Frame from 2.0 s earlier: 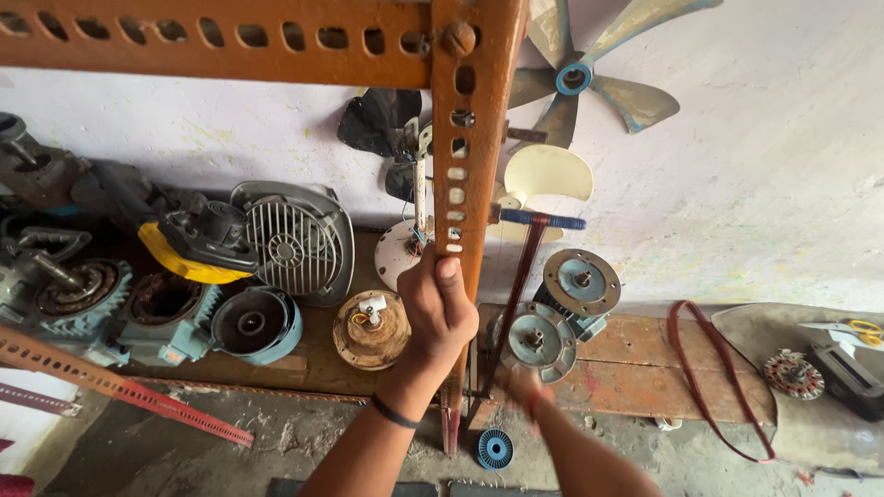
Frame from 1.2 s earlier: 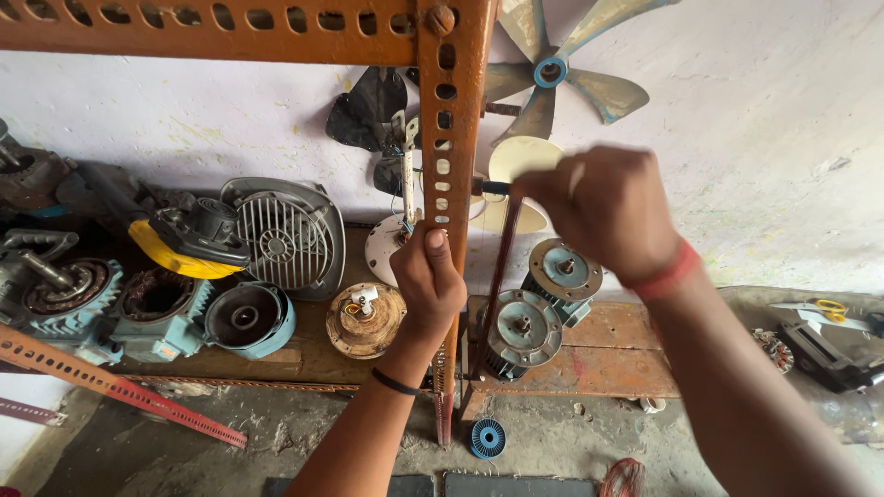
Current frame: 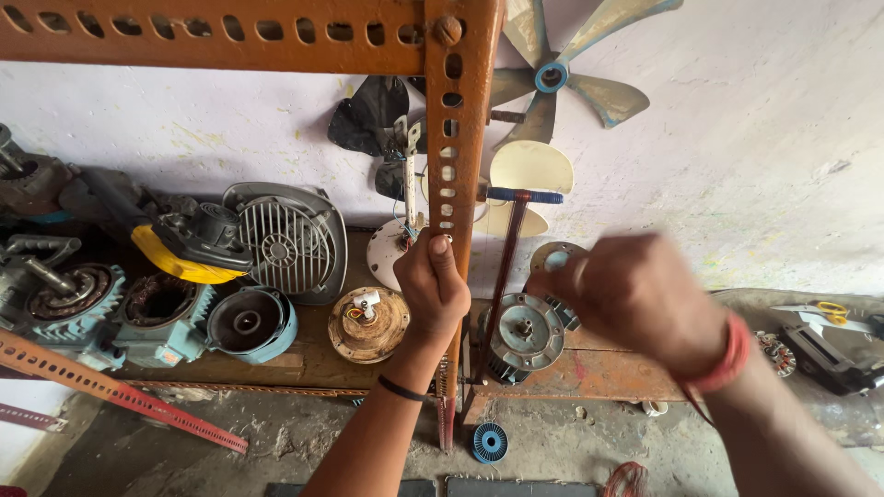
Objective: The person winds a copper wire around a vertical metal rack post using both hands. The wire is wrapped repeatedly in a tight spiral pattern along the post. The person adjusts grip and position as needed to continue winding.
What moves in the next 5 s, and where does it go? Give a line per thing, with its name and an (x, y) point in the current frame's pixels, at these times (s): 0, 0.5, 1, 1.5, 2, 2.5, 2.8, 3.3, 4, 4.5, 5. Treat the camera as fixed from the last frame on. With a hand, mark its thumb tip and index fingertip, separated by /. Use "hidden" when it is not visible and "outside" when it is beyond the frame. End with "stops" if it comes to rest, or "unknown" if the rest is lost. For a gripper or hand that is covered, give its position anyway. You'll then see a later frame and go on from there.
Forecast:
right hand: (533, 281)/(556, 290) (489, 308)/(487, 315) (497, 384)/(488, 388) (526, 172)/(526, 167) (475, 401)/(470, 409) (529, 314)/(531, 329) (532, 172)/(533, 169) (482, 370)/(476, 382) (502, 378)/(496, 394) (481, 378)/(475, 387) (467, 443)/(470, 459)

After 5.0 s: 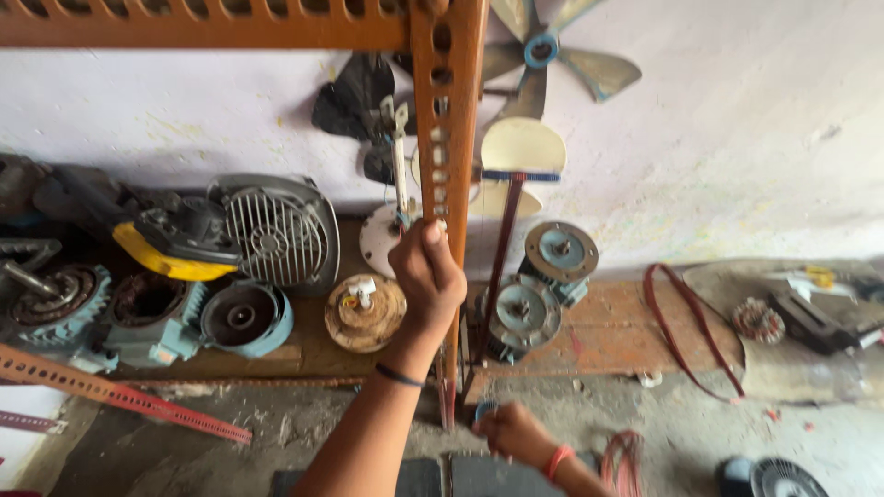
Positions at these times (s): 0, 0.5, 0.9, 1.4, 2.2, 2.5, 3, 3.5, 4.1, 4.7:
left hand: (431, 225)/(445, 238) (431, 226)/(446, 242) (431, 228)/(447, 236) (435, 220)/(448, 221) (430, 229)/(446, 241) (429, 227)/(443, 235) (429, 226)/(444, 238) (426, 233)/(443, 245) (428, 228)/(443, 236) (425, 232)/(441, 247)
right hand: (475, 424)/(479, 439) (520, 324)/(514, 333) (522, 128)/(522, 124) (482, 376)/(476, 374) (545, 163)/(540, 156) (490, 232)/(486, 235) (480, 407)/(479, 415) (529, 169)/(538, 166) (475, 391)/(477, 399) (534, 265)/(563, 281)

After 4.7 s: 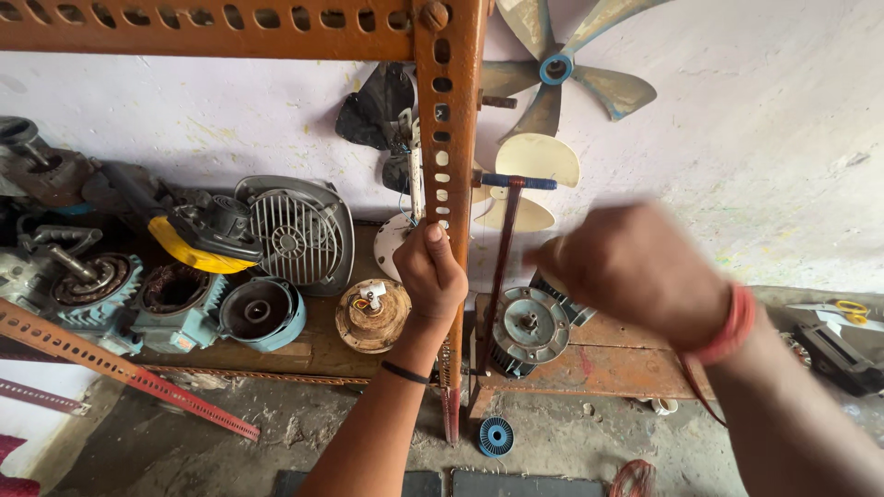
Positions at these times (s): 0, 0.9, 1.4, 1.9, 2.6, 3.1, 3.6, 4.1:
right hand: (532, 257)/(560, 274) (475, 401)/(475, 411) (526, 196)/(554, 211) (496, 352)/(486, 351) (518, 252)/(542, 269) (492, 293)/(493, 301) (506, 382)/(501, 394) (479, 386)/(479, 389)

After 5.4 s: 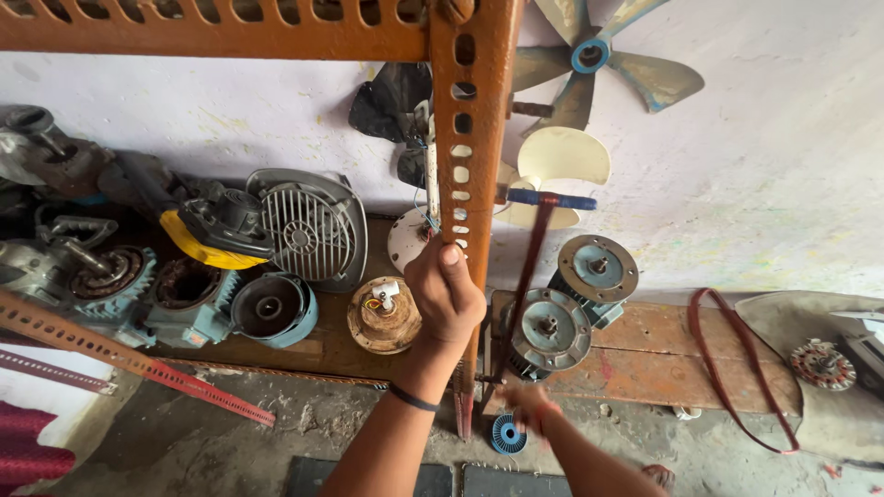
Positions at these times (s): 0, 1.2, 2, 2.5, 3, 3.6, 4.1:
copper wire coil: (522, 289) (520, 285) (517, 310) (519, 287) (518, 284) (509, 309) (521, 288)
left hand: (448, 242)/(467, 247) (444, 240)/(460, 250) (441, 249)/(456, 264) (440, 243)/(456, 251) (439, 244)/(457, 254) (433, 252)/(454, 265) (436, 249)/(447, 268)
right hand: (499, 382)/(499, 391) (506, 291)/(508, 293) (535, 362)/(563, 383) (513, 243)/(518, 249) (485, 421)/(484, 430) (559, 224)/(552, 226) (501, 299)/(505, 314)

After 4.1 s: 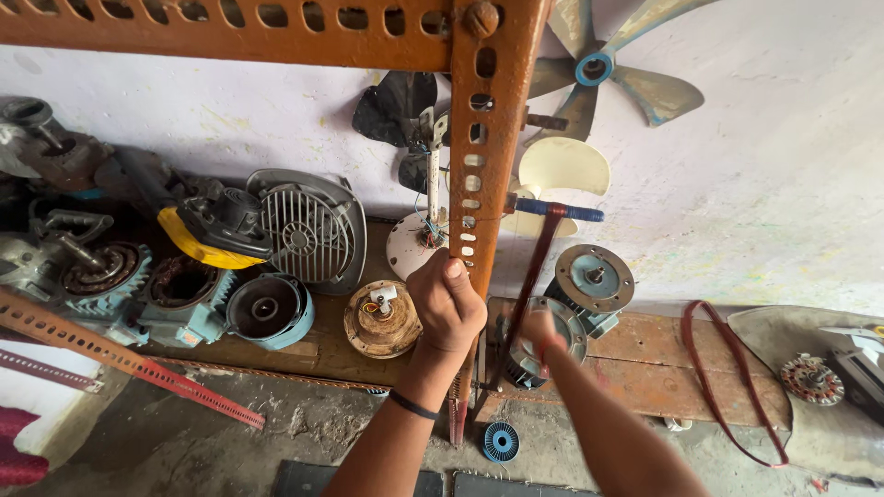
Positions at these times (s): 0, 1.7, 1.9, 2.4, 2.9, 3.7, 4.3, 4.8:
copper wire coil: (524, 297) (522, 311) (527, 326) (529, 341) (518, 293) (525, 311) (519, 296) (518, 296)
right hand: (504, 308)/(507, 322) (518, 455)/(495, 468) outside (588, 192)/(594, 194) (507, 300)/(507, 308) (527, 438)/(514, 452) (527, 213)/(523, 221) (474, 444)/(472, 455)

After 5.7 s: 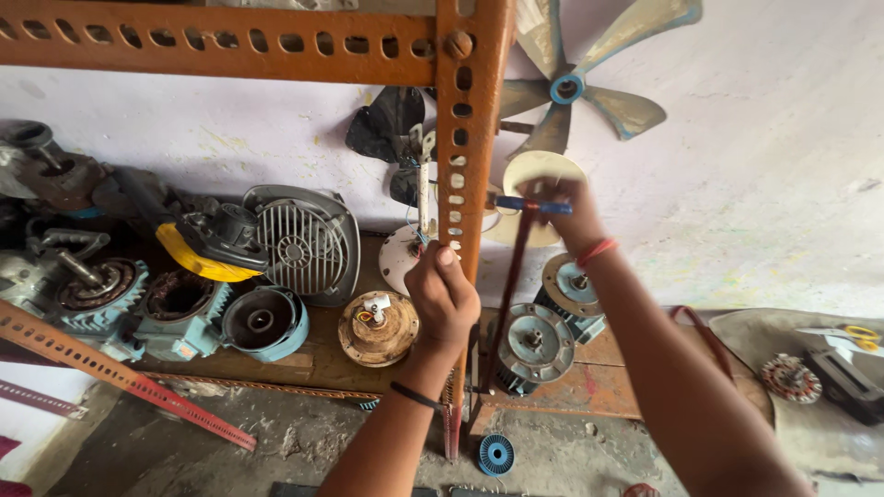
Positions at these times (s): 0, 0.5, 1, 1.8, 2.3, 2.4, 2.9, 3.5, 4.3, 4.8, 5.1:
left hand: (444, 245)/(458, 257) (446, 245)/(456, 261) (444, 250)/(456, 267) (444, 247)/(455, 262) (444, 286)/(454, 298) (446, 339)/(441, 335) (468, 456)/(480, 459) (537, 489)/(526, 428) outside/(531, 486) unknown
right hand: (521, 194)/(521, 192) (476, 427)/(474, 434) (518, 364)/(532, 378) (488, 423)/(484, 421) (456, 477)/(449, 483) (452, 481)/(442, 486) outside (487, 431)/(470, 443) (532, 195)/(531, 196) (492, 378)/(489, 393) (501, 382)/(499, 399)

